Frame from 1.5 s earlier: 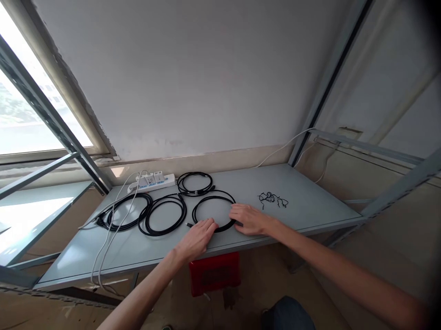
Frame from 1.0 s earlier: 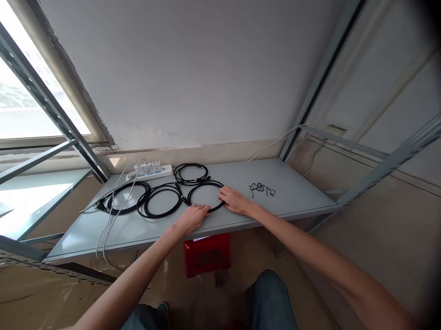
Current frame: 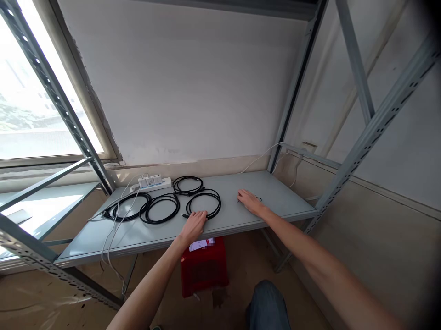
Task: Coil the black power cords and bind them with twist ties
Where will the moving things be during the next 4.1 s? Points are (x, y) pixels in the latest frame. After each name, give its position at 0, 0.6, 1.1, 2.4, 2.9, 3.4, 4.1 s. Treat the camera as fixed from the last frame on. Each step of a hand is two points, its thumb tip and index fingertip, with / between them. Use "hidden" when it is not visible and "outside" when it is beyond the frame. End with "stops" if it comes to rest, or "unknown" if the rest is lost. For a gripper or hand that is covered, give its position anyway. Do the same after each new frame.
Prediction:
black twist tie: hidden hidden (231, 198) (215, 217) (213, 217) hidden hidden

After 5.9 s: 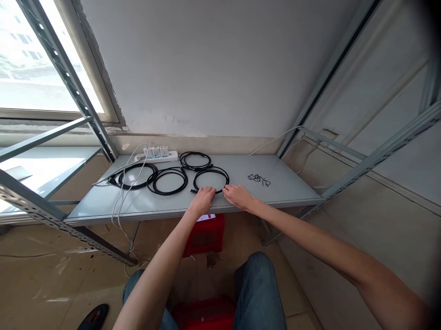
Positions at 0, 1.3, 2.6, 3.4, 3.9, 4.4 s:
left hand: (208, 197)/(213, 198) (207, 196)/(213, 198) (208, 196)/(213, 197) (207, 197)/(213, 198) (210, 195)/(213, 198) (194, 194)/(203, 194)
right hand: (226, 193)/(226, 196) (227, 191)/(224, 193) (231, 191)/(225, 192) (233, 191)/(225, 192) (222, 191)/(225, 196) (273, 185)/(265, 180)

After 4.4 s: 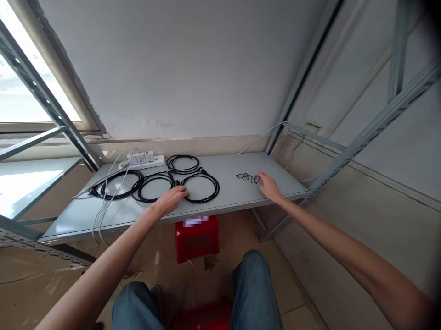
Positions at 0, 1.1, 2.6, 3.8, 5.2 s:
left hand: (182, 199)/(191, 198) (203, 201)/(202, 201) (196, 196)/(200, 199) (205, 198)/(207, 201) (205, 198)/(205, 201)
right hand: (261, 182)/(254, 178) (246, 169)/(247, 172) (219, 188)/(217, 192) (214, 190)/(213, 194) (213, 193)/(208, 196)

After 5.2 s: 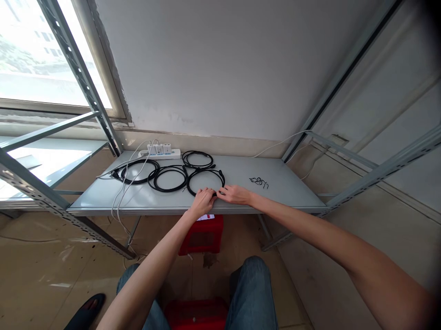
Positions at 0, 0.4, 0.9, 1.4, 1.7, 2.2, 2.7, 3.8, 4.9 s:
left hand: (216, 196)/(215, 199) (215, 196)/(216, 197) (219, 197)/(216, 199) (215, 195)/(217, 199) (216, 192)/(217, 188) (220, 191)/(224, 185) (220, 200)/(218, 194) (223, 197)/(221, 199) (224, 200)/(221, 199)

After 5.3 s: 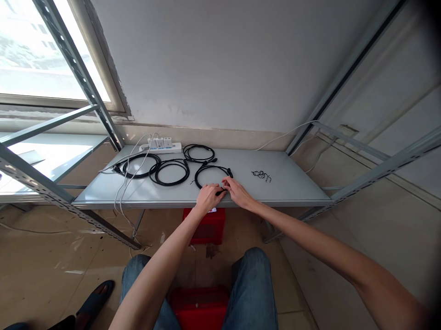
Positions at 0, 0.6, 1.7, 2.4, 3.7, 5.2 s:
right hand: (226, 186)/(221, 185) (226, 188)/(222, 193) (231, 189)/(228, 192) stops

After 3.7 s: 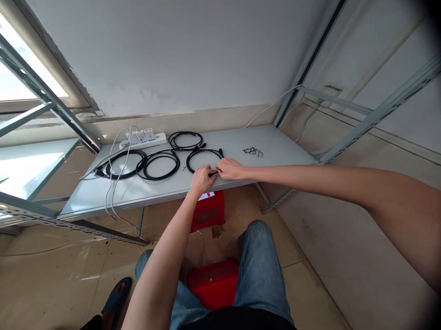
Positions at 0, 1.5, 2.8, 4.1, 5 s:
coiled black power cord: (205, 161) (204, 162) (204, 161) (205, 162) (218, 140)
left hand: (216, 173)/(218, 174) (215, 173)/(216, 176) (216, 173)/(216, 176) (215, 174)/(217, 170) (225, 146)/(219, 149)
right hand: (221, 172)/(222, 174) (223, 173)/(221, 176) (220, 169)/(222, 173) (224, 160)/(230, 166) (237, 166)/(234, 167)

